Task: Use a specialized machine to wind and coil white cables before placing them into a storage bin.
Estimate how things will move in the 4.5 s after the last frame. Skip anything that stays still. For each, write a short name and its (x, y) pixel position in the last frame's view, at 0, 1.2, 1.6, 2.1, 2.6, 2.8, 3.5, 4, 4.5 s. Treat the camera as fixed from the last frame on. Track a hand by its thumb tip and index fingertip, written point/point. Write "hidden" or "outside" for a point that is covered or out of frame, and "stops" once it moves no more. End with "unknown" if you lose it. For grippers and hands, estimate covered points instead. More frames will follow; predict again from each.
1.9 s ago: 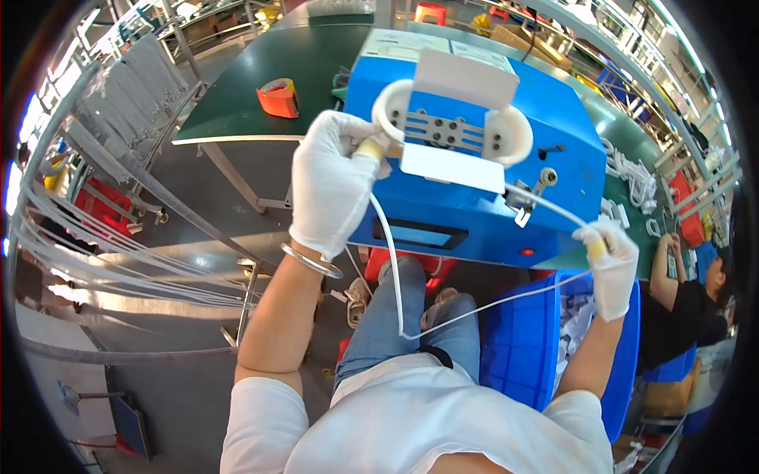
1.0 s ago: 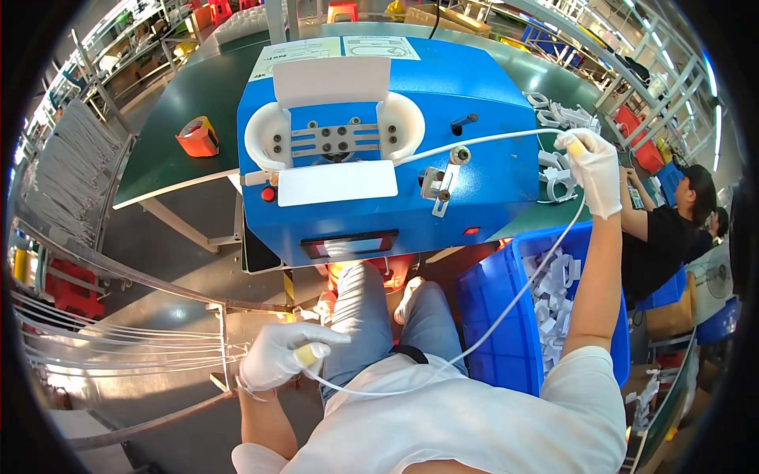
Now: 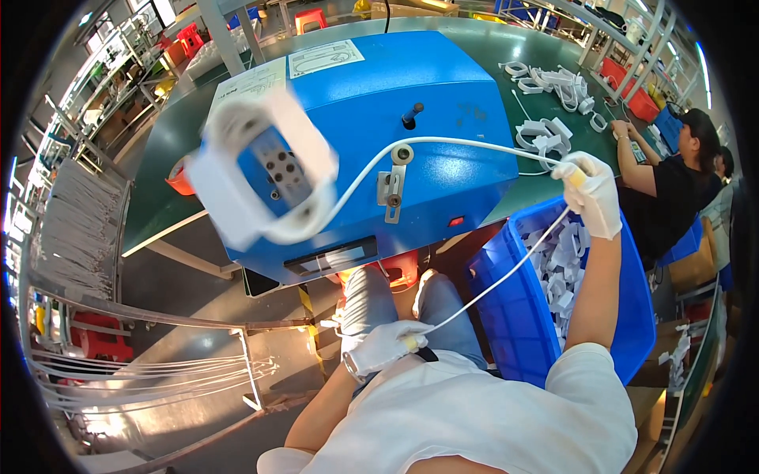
white cable: (474, 143) (322, 206) (351, 153) (362, 137) (244, 170) (258, 173) (342, 116) (337, 108) (303, 119)
white cardboard cable holder: (267, 168) (267, 168) (267, 168) (267, 168) (263, 168) (270, 171) (307, 164) stops
left hand: (423, 340)/(429, 330) (418, 319)/(434, 288) (236, 97)/(269, 76) (224, 131)/(248, 115) (205, 166)/(218, 146) (215, 165)/(226, 142) (244, 148)/(251, 125) (238, 146)/(245, 126) (255, 159)/(258, 114)
right hand: (560, 163)/(559, 174) (451, 139)/(452, 145) (336, 36)/(337, 32) (268, 73)/(257, 61) (297, 148)/(276, 131) (298, 135)/(285, 122) (280, 107)/(299, 110) (263, 88)/(274, 99) (286, 126)/(270, 125)

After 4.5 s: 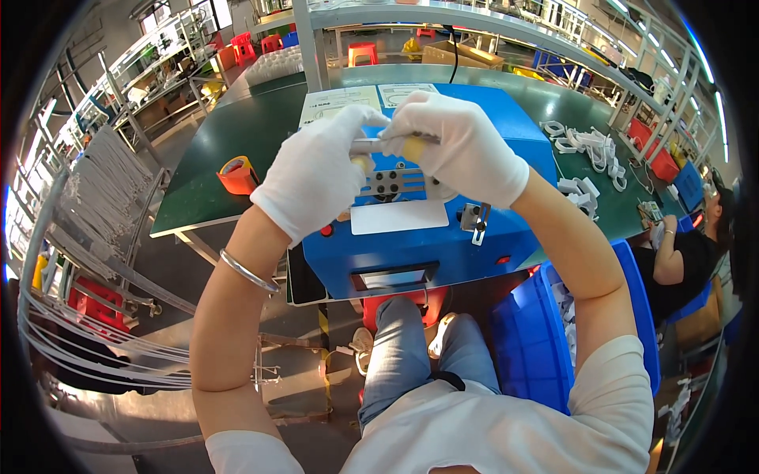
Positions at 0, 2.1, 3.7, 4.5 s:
white cable: (377, 146) (316, 178) (579, 198) (579, 198)
white cardboard cable holder: (395, 181) (345, 199) (578, 194) (578, 194)
left hand: (362, 168)/(373, 129) (360, 242)/(365, 204) (441, 310)/(436, 290) (530, 297)/(533, 270)
right hand: (403, 146)/(391, 141) (399, 161)/(393, 158) (577, 279)/(579, 278) (596, 281)/(584, 283)

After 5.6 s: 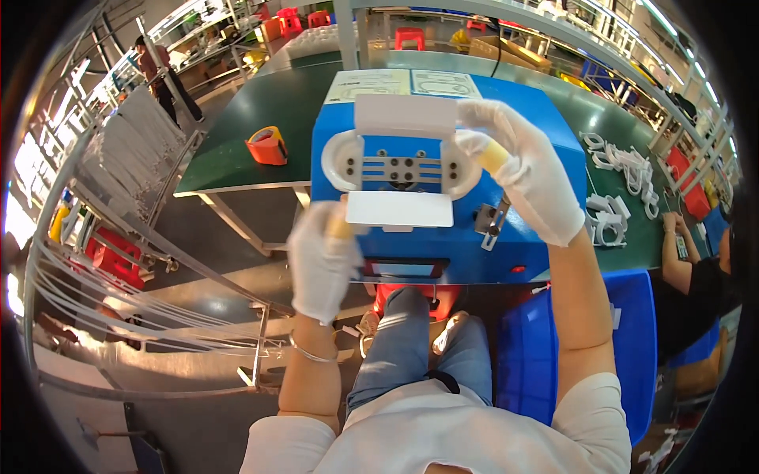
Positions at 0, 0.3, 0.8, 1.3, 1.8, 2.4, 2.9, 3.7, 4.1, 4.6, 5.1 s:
white cable: hidden hidden (112, 337) (118, 367) (436, 307) (476, 331) (447, 334) (418, 309) (471, 340) (508, 327) (562, 347)
left hand: (350, 204)/(359, 209) (386, 225)/(397, 225) (57, 297)/(50, 308) (155, 399)/(174, 398) (410, 352)/(408, 319) (418, 360)/(420, 354) (434, 313)/(449, 320) (327, 186)/(328, 185) (332, 192)/(329, 189) (298, 252)/(286, 223) (436, 352)/(444, 347)
right hand: (466, 133)/(454, 114) (437, 123)/(434, 119) (497, 139)/(482, 99) (305, 293)/(269, 228) (479, 310)/(466, 308) (560, 298)/(585, 260) (523, 345)/(524, 296) (563, 244)/(561, 246) (597, 204)/(592, 209) (601, 172)/(598, 178) (615, 215)/(612, 227)

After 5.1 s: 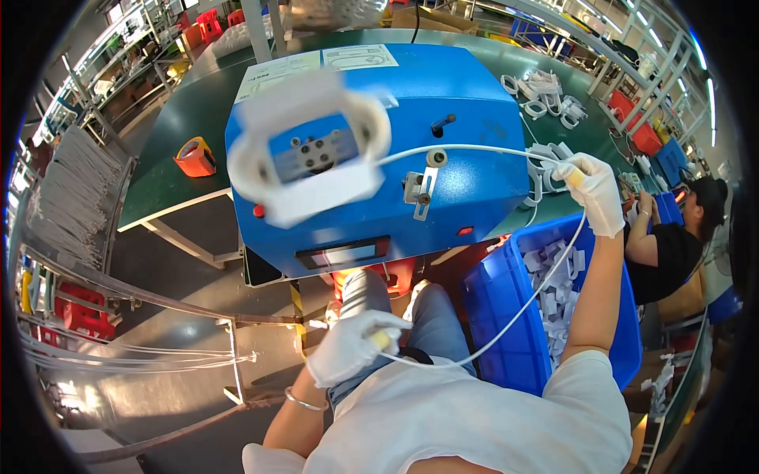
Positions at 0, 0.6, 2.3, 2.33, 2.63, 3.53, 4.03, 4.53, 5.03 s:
white cardboard cable holder: (308, 148) (308, 148) (308, 148) (308, 148) (309, 155) (322, 150) (327, 151) (327, 151) (317, 156)
white cable: (528, 302) (467, 155) (382, 133) (387, 134) (250, 154) (311, 110) (313, 111) (323, 112) (303, 116)
left hand: (398, 331)/(406, 324) (389, 338)/(391, 326) (296, 82)/(314, 78) (274, 91)/(293, 83) (226, 135)/(245, 124) (282, 126)/(287, 90) (283, 121)/(281, 110) (244, 167)/(249, 138) (299, 215)/(330, 198)
right hand: (561, 161)/(560, 173) (514, 168)/(513, 184) (342, 35)/(335, 18) (348, 35)/(342, 15) (363, 126)/(342, 107) (327, 110)/(316, 99) (312, 108)/(321, 96) (345, 69)/(327, 97) (337, 129)/(319, 115)

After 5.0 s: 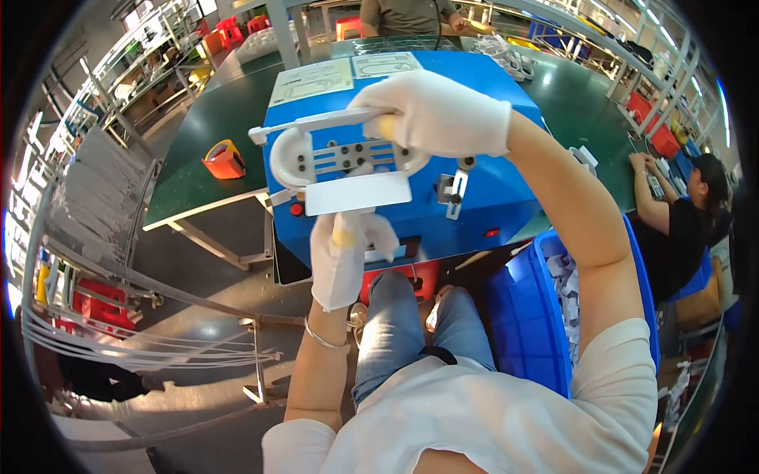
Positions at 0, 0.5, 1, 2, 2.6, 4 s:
white cardboard cable holder: (352, 159) (306, 196) (549, 119) (574, 166) stops
white cable: (338, 121) (284, 148) (564, 135) (575, 172) stops
white cardboard cable holder: hidden hidden hidden hidden (560, 271) (340, 159)
left hand: (339, 213)/(367, 198) (318, 246)/(327, 165) (358, 307)/(333, 244) (448, 293)/(438, 266) (521, 260)/(518, 235) (326, 216)/(332, 205)
right hand: (374, 134)/(356, 120) (371, 163)/(367, 156) (576, 140)/(571, 146) (536, 290)/(544, 286) (575, 284)/(573, 281) (379, 103)/(375, 95)

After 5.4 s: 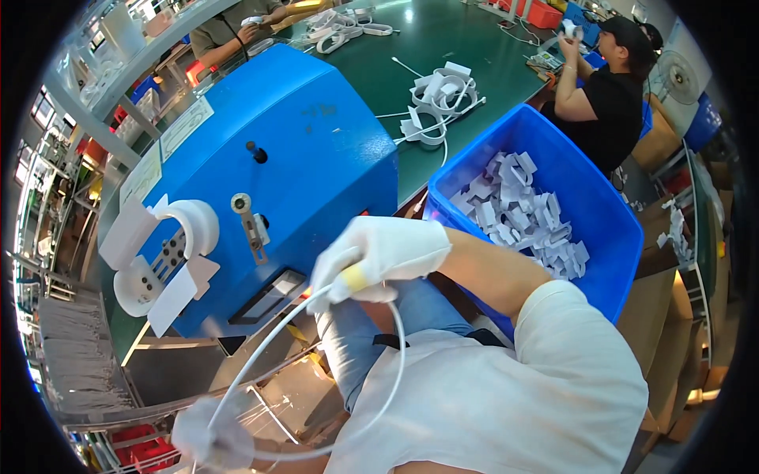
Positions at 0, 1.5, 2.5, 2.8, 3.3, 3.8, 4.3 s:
white cable: (326, 293) (326, 344) (413, 294) (469, 250) (318, 156) (309, 159) (223, 235)
left hand: (205, 449)/(209, 439) (158, 297)/(153, 297) (263, 362)/(264, 336) (373, 337)/(378, 324) (371, 335)/(367, 325) (384, 332)/(387, 322) (280, 384)/(285, 355)
right hand: (337, 295)/(319, 300) (379, 178)/(382, 186) (412, 85)/(416, 97) (423, 121)/(432, 134) (342, 164)/(357, 177) (338, 169)/(355, 184) (273, 151)/(276, 142)

